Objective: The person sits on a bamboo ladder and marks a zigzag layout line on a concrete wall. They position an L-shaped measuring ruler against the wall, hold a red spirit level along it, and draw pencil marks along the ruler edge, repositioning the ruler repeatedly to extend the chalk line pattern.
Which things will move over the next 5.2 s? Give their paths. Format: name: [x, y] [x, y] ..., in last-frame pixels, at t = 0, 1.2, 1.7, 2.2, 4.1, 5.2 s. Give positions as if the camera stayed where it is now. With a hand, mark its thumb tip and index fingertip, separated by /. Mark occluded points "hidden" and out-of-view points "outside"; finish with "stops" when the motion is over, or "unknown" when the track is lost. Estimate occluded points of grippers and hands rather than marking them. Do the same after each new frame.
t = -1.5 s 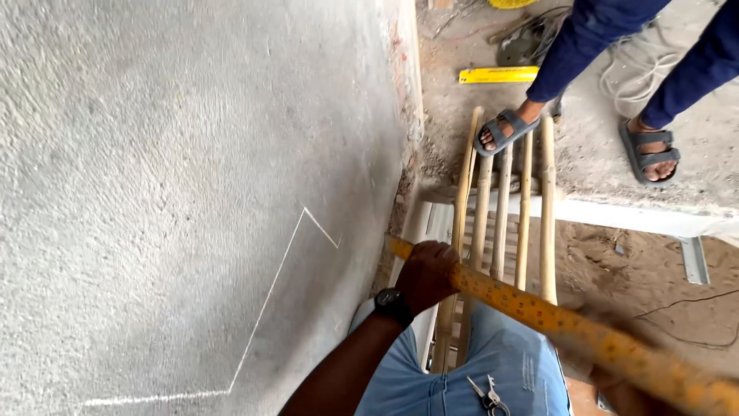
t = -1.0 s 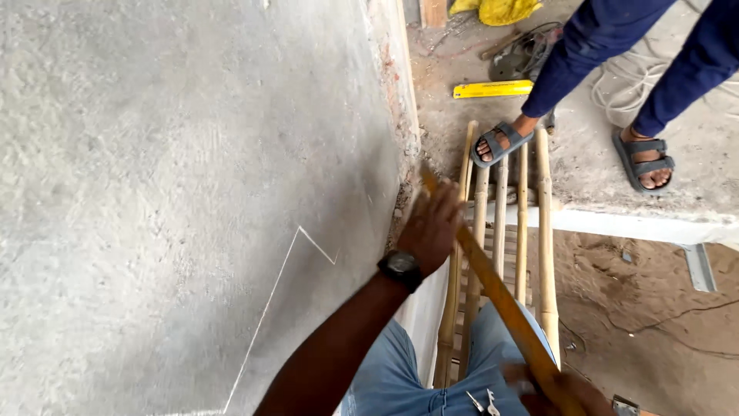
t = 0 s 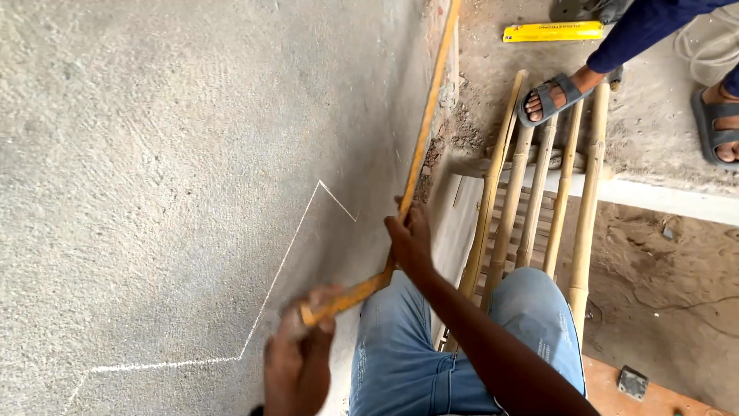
yellow L-shaped ruler: [413, 179] [419, 120] [396, 110] [381, 94] [268, 123] [288, 118]
left hand: [329, 321]/[328, 297] [340, 223]/[313, 179] unknown
right hand: [391, 219]/[397, 202] [358, 39]/[360, 7] [374, 19]/[369, 22] [417, 143]/[436, 117] [366, 213]/[365, 197] [358, 222]/[365, 201]

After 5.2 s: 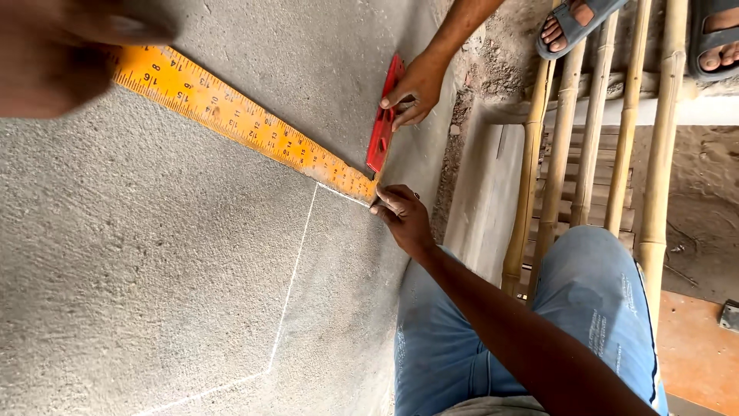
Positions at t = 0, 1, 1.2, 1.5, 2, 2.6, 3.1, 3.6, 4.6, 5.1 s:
yellow L-shaped ruler: [260, 129] [276, 133] [278, 136] [278, 138] [285, 140] [285, 127] [273, 135] [258, 136] [268, 147] [266, 147]
small white chalk stick: hidden [388, 200] [389, 202] [390, 201] [391, 200] [417, 220] [411, 235] [395, 219] [372, 183] [370, 186]
left hand: [128, 43]/[157, 30] [75, 114]/[67, 39] unknown
right hand: [373, 210]/[376, 186] [372, 206]/[381, 184] [373, 206]/[381, 186] [375, 206]/[380, 187] [374, 207]/[380, 186] [407, 220]/[410, 211] [412, 235]/[409, 224] [398, 221]/[395, 225] [369, 182]/[376, 166] [369, 184]/[374, 170]

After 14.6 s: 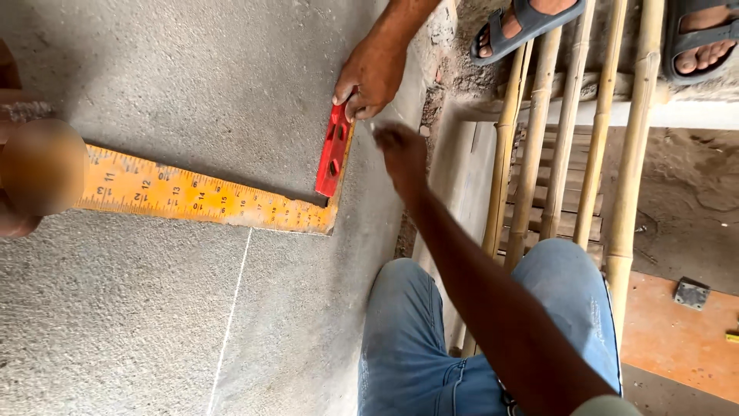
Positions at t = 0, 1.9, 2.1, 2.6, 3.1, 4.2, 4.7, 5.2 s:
yellow L-shaped ruler: hidden hidden [199, 190] [287, 205] [303, 72] [359, 228] [354, 226] [348, 234]
small white chalk stick: [372, 127] hidden hidden hidden hidden hidden [380, 161] hidden
right hand: [379, 135]/[375, 133] [352, 220]/[344, 211] [338, 211]/[341, 201] [394, 216]/[393, 221] [520, 172]/[516, 172] [354, 180]/[368, 182] [359, 163]/[359, 179] [350, 169]/[353, 179]

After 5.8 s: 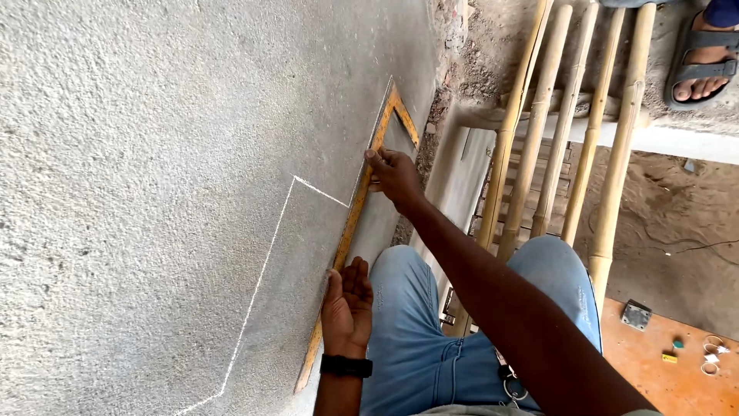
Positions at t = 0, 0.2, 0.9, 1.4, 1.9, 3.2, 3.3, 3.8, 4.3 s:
right hand: [368, 152]/[366, 157] [367, 153]/[364, 163] [369, 156]/[377, 152] [369, 155]/[378, 151] [369, 155]/[375, 151] [381, 168]/[382, 153] stops

